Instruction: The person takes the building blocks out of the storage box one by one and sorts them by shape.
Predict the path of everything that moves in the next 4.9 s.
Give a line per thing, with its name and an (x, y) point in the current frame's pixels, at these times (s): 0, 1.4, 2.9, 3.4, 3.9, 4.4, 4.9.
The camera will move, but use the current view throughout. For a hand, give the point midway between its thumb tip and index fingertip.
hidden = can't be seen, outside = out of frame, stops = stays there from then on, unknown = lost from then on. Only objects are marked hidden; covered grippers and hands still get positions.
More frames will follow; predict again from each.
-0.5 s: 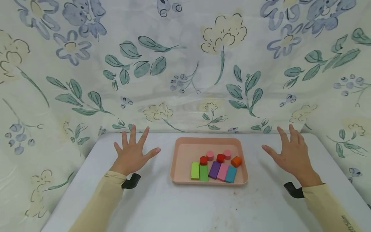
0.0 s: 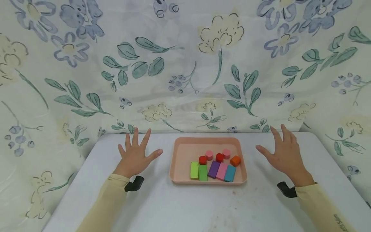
orange cylinder block: (235, 161) (235, 161) (234, 161) (235, 160) (236, 157) (237, 153) (238, 150)
left hand: (148, 139) (165, 151) (177, 161) stops
right hand: (254, 138) (227, 151) (223, 161) (224, 159) (225, 156) (226, 153) (227, 150)

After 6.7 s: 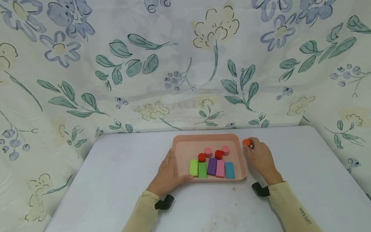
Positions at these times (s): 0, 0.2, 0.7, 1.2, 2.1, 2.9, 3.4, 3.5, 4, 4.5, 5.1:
right hand: (237, 143) (237, 144) (236, 145) (236, 146) (237, 146) (234, 142) (227, 143) (226, 143) (218, 147) (215, 150) (215, 153)

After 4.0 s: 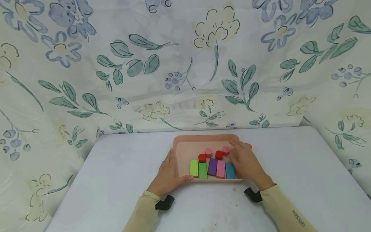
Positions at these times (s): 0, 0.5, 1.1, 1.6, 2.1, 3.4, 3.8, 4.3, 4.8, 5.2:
pink cylinder block: (225, 150) (225, 150) (227, 153) (229, 154) (229, 153) (234, 148) (236, 147) (241, 145) (247, 142) (251, 141)
right hand: (218, 148) (215, 151) (215, 153) (218, 153) (218, 153) (222, 148) (224, 146) (230, 144) (237, 141) (240, 140)

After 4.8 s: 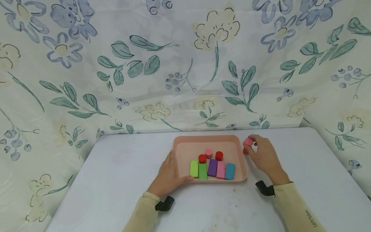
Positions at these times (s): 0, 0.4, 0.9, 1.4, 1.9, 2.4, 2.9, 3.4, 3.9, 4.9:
pink cylinder block: (248, 142) (251, 141) (256, 141) (257, 143) (257, 145) stops
right hand: (237, 142) (240, 141) (244, 140) (246, 142) (246, 145) (245, 146) (245, 146) (244, 143) (237, 142) (218, 149)

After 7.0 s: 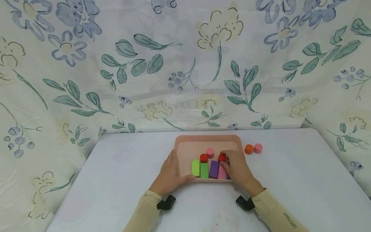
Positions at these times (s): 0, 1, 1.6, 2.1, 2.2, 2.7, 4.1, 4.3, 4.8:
red cylinder block: (222, 157) (227, 153) (232, 149) (238, 146) (240, 146) (248, 142) (263, 141) (264, 140) (267, 141)
right hand: (211, 157) (215, 152) (220, 149) (227, 145) (229, 145) (236, 142) (250, 141) (252, 140) (255, 140)

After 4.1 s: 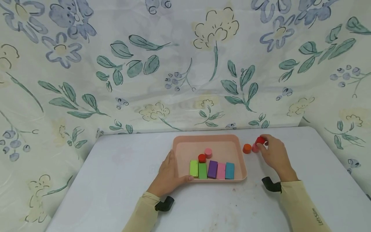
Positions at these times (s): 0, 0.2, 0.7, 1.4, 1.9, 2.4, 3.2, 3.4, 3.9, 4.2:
red cylinder block: (260, 140) (261, 140) (264, 141) (266, 143) (266, 145) stops
right hand: (248, 140) (250, 140) (253, 140) (254, 142) (255, 144) (255, 146) (250, 141) (246, 139) (234, 141) (229, 143)

